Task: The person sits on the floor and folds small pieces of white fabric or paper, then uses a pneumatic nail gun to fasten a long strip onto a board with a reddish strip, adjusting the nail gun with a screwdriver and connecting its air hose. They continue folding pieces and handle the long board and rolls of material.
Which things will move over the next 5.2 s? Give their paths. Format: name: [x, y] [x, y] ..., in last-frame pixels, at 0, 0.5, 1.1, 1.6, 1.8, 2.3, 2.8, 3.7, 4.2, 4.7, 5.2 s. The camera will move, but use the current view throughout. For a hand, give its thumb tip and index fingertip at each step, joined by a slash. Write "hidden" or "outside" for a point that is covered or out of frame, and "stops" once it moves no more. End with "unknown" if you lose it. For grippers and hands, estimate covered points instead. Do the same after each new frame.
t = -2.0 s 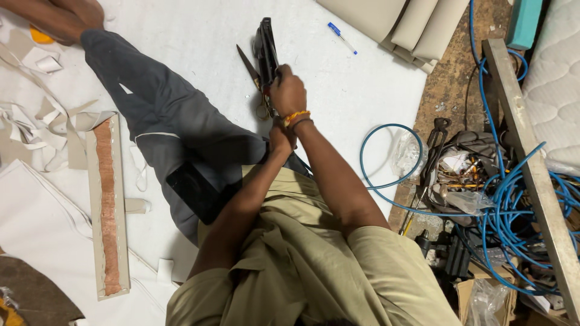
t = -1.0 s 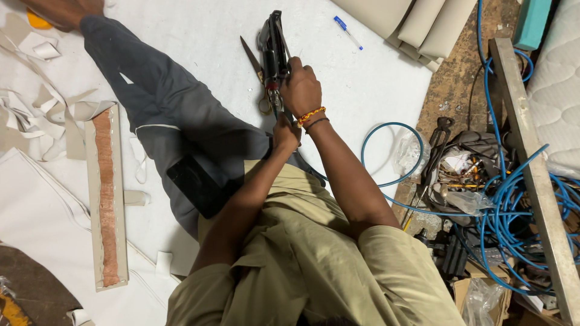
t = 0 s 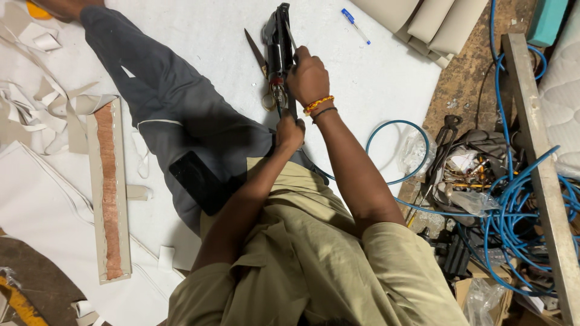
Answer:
black and grey pneumatic nail gun: [278, 50] [278, 52] [279, 52] [274, 57] [274, 56] [274, 57] [282, 41] [281, 49] [276, 53] [289, 60] [281, 61]
screwdriver with black and yellow handle: [295, 56] [293, 56] [289, 55] [288, 50] [303, 55] [338, 92] [313, 62] [313, 62] [316, 84] [339, 83] [308, 66]
right hand: [295, 67]/[297, 57] [294, 68]/[296, 59] [286, 70]/[292, 59] [294, 56]/[295, 49] [312, 66]/[315, 55] [337, 99]/[345, 89] [286, 33]/[278, 42] [285, 41]/[276, 55] [311, 69]/[325, 65] [338, 89]/[341, 84] [307, 87]/[309, 67]

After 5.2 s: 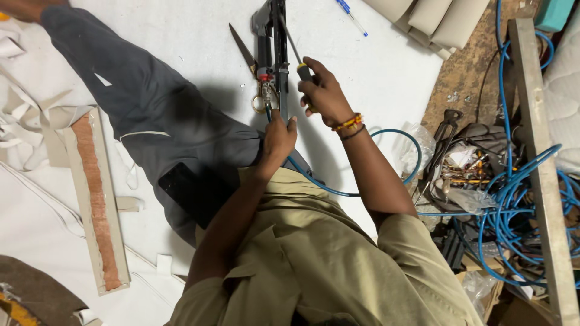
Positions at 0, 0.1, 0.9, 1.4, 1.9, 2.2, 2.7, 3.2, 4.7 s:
screwdriver with black and yellow handle: [303, 68] [299, 64] [296, 61] [304, 56] [307, 52] [307, 54] [299, 55] [299, 57] [304, 61]
left hand: [294, 118]/[280, 116] [294, 117]/[280, 116] [285, 118]/[272, 111] [285, 117]/[275, 114] [282, 118]/[272, 111] [279, 116]/[270, 108] [279, 115]/[269, 107] [275, 114]/[267, 107] [292, 111]/[282, 98]
right hand: [301, 84]/[303, 60] [296, 79]/[299, 55] [288, 68]/[294, 43] [291, 59]/[288, 46] [296, 54]/[292, 45] [296, 57]/[298, 44] [287, 57]/[288, 46] [284, 59]/[291, 41] [274, 70]/[291, 50]

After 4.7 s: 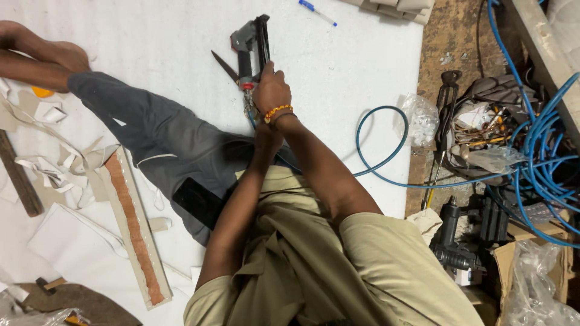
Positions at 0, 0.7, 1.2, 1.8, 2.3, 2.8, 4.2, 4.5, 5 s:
screwdriver with black and yellow handle: [267, 65] [258, 66] [259, 68] [253, 68] [259, 67] [269, 73] [271, 74] [270, 74] [282, 73]
left hand: [286, 116]/[276, 107] [285, 116]/[274, 109] [285, 109]/[278, 101] [266, 106]/[278, 100] [283, 113]/[278, 108] [290, 115]/[285, 112] [292, 123]/[282, 118] stops
right hand: [258, 83]/[269, 62] [252, 76]/[264, 61] [248, 73]/[248, 87] [242, 78]/[245, 89] [248, 73]/[271, 67] [254, 85]/[270, 76] [260, 87]/[268, 81] [261, 84]/[270, 81] [273, 89]/[275, 86]

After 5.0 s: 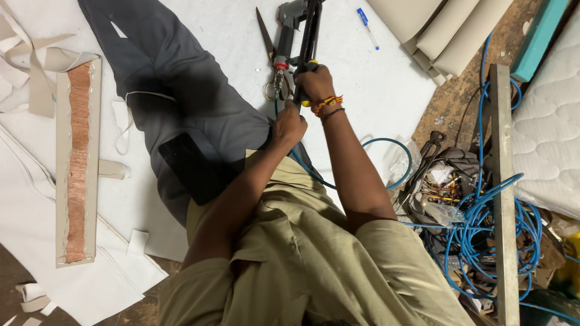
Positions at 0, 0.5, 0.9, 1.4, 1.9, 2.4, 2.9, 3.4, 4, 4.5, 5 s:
screwdriver with black and yellow handle: [312, 64] [314, 59] [309, 61] [307, 63] [325, 78] [321, 75] [304, 66] [299, 61] stops
right hand: [297, 76]/[298, 73] [301, 70]/[304, 67] [294, 68]/[301, 64] [292, 76]/[318, 49] [320, 93]/[325, 74] [322, 86]/[321, 74] [308, 70]/[304, 74] [293, 63]/[302, 70] [286, 68]/[316, 61] [286, 71]/[307, 61] [283, 73]/[300, 71]

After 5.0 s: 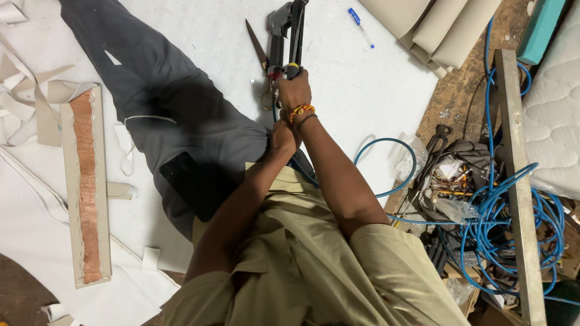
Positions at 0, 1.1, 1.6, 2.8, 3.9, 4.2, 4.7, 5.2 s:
black and grey pneumatic nail gun: [286, 44] [291, 40] [294, 52] [294, 57] [283, 45] [279, 39] [267, 39] [267, 38]
screwdriver with black and yellow handle: [293, 67] [297, 67] [316, 71] [317, 75] [325, 76] [307, 59] stops
left hand: [301, 122]/[292, 116] [302, 113]/[293, 105] [303, 121]/[294, 114] [304, 129]/[295, 123] [303, 114]/[295, 110] [292, 96]/[286, 95] [278, 82]/[268, 84] [280, 84]/[270, 84]
right hand: [278, 80]/[295, 75] [290, 73]/[306, 67] [315, 74]/[318, 75] [321, 76]/[318, 84] [318, 70]/[331, 62] [284, 27]/[273, 36] [271, 14]/[265, 32] [273, 13]/[264, 34]

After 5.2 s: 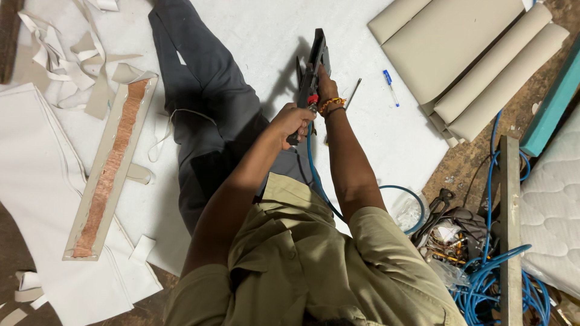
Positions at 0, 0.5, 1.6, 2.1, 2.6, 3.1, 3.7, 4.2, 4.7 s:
black and grey pneumatic nail gun: [312, 76] [319, 79] [263, 92] [266, 96] [277, 97] [300, 97] [299, 95] [296, 76] [297, 89]
small strip of metal staples: hidden hidden hidden [324, 112] [324, 103] [313, 85] [307, 81] stops
left hand: [314, 116]/[305, 114] [317, 153]/[310, 149] [271, 166]/[263, 164] [275, 169]/[266, 165] [283, 176]/[265, 158] [298, 180]/[286, 171] [299, 179]/[287, 171] [308, 139]/[297, 128] [301, 168]/[289, 158]
right hand: [321, 57]/[307, 72] [337, 66]/[317, 72] [322, 108]/[320, 101] [331, 98]/[329, 99] [324, 94]/[326, 99] [316, 82]/[319, 75] [305, 86]/[315, 76] [342, 83]/[339, 78] [310, 80]/[311, 74]

